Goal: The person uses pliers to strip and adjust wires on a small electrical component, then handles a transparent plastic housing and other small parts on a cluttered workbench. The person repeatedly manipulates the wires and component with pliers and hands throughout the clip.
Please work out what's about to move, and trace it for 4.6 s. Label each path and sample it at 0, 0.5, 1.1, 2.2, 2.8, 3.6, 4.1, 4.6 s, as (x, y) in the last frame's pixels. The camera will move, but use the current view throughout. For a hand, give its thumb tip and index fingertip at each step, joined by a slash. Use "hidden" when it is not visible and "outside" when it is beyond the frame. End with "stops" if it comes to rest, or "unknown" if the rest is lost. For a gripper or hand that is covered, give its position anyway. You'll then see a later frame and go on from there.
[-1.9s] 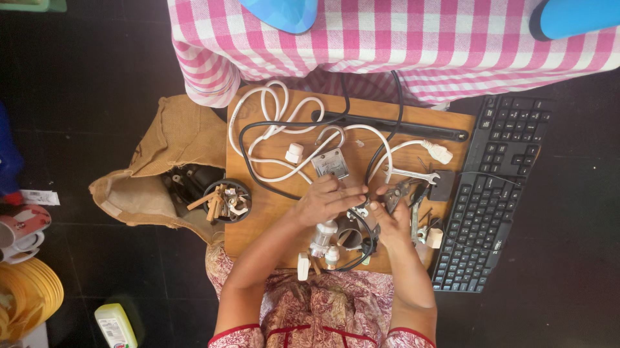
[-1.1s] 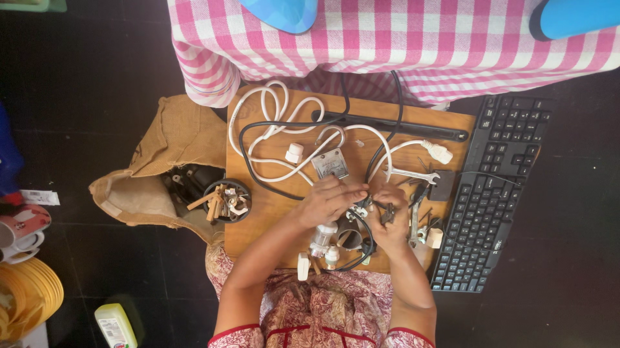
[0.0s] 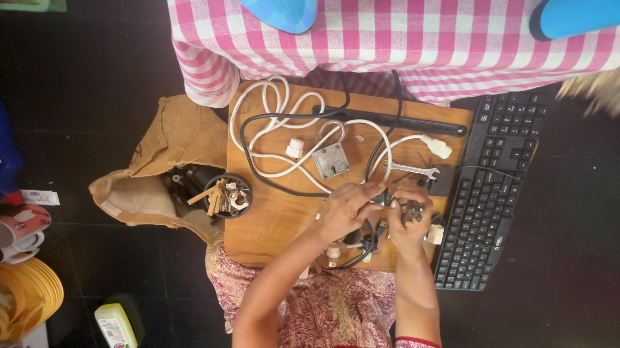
metal pliers with dark handles: (413, 212) (414, 207) (400, 199) (383, 199) stops
black power plug with cord: (383, 197) (384, 198) (372, 190) (357, 188) stops
left hand: (375, 206)/(380, 187) (374, 206)/(382, 185) (369, 199)/(371, 178) (357, 200)/(354, 179) (357, 197)/(355, 177) stops
right hand: (394, 200)/(407, 194) (394, 199)/(403, 192) (383, 193)/(393, 185) (370, 190)/(377, 185) stops

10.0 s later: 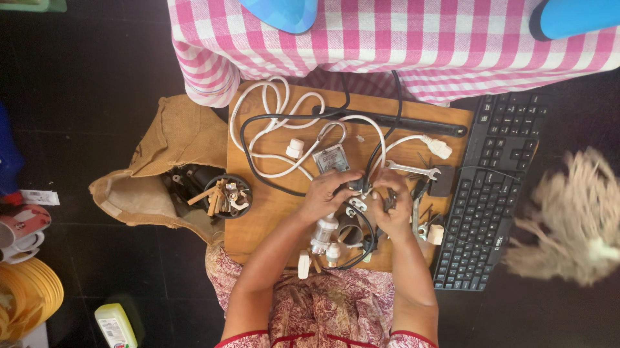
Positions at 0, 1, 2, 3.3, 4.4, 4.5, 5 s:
metal pliers with dark handles: (389, 200) (389, 198) (390, 198) (386, 197) (413, 183) (406, 183) (373, 197)
black power plug with cord: (356, 184) (358, 185) (357, 184) (358, 185) (346, 177) (346, 178) (349, 210)
left hand: (355, 192)/(358, 175) (355, 194)/(360, 176) (357, 192)/(358, 175) (356, 194)/(359, 176) (344, 186)/(345, 167) (343, 186)/(345, 168) (341, 217)/(356, 201)
right hand: (376, 191)/(380, 182) (375, 190)/(381, 180) (375, 189)/(383, 179) (372, 190)/(379, 179) (420, 190)/(400, 161) (412, 188)/(395, 160) (368, 194)/(391, 177)

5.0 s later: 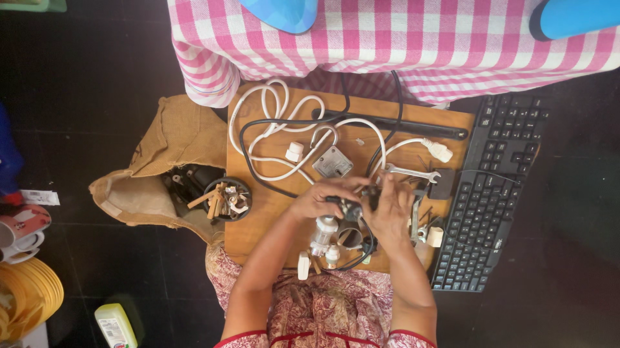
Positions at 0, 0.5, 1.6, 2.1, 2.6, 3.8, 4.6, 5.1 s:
metal pliers with dark handles: (373, 196) (368, 205) (370, 190) (365, 194) (358, 196) (361, 195) (364, 191) (365, 190)
black power plug with cord: (350, 210) (356, 203) (330, 178) (339, 185) (338, 191) (338, 181) (339, 181) (328, 177)
left hand: (342, 216)/(357, 201) (353, 212)/(364, 194) (327, 185)/(331, 167) (334, 191)/(335, 180) (331, 192)/(326, 193) (332, 190)/(336, 175) (337, 189)/(331, 181) (324, 185)/(329, 167)
right hand: (368, 193)/(391, 177) (352, 188)/(385, 176) (364, 189)/(389, 167) (354, 199)/(380, 172) (353, 205)/(365, 183) (357, 204)/(374, 177) stops

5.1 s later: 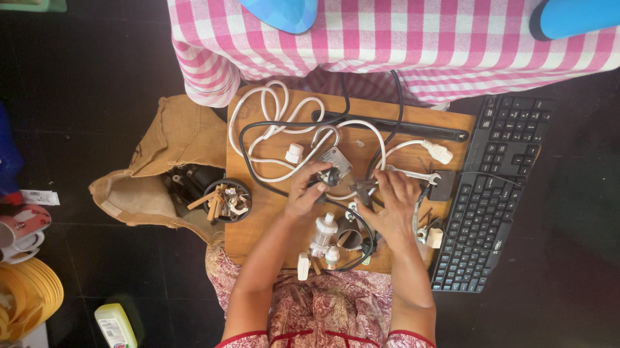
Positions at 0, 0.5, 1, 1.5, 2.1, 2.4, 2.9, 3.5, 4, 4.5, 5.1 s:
black power plug with cord: (328, 177) (335, 180) (333, 191) (340, 180) (335, 187) (333, 188) (335, 183) (336, 186) (336, 184) (334, 181) (332, 191)
left hand: (324, 186)/(329, 167) (330, 186)/(337, 170) (328, 187)/(336, 180) (338, 189)/(343, 173) (329, 183)/(341, 176) (329, 181)/(339, 178) (329, 182)/(339, 177) (334, 190)/(340, 178) (337, 193)/(339, 176) (327, 188)/(340, 170) (329, 186)/(339, 183)

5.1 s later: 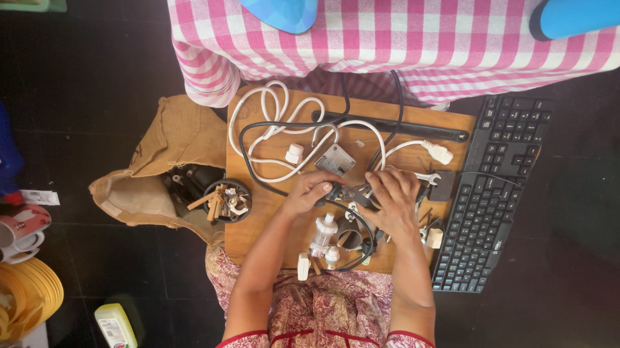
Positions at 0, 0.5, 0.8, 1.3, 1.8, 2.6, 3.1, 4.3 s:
metal pliers with dark handles: (358, 194) (361, 189) (361, 189) (360, 194) (377, 184) stops
black power plug with cord: (332, 190) (336, 183) (336, 186) (339, 191) (326, 179) (338, 170) (343, 167) (337, 162)
left hand: (330, 186)/(340, 183) (336, 186)/(341, 174) (338, 192)/(341, 177) (341, 200)/(339, 181) (314, 176)/(332, 170) (334, 168)/(341, 161) (340, 162)/(345, 158) (328, 161)/(341, 150)
right hand: (358, 203)/(368, 175) (363, 198)/(371, 171) (360, 197)/(371, 173) (355, 201)/(364, 176) (368, 185)/(393, 162) (365, 179)/(390, 155) stops

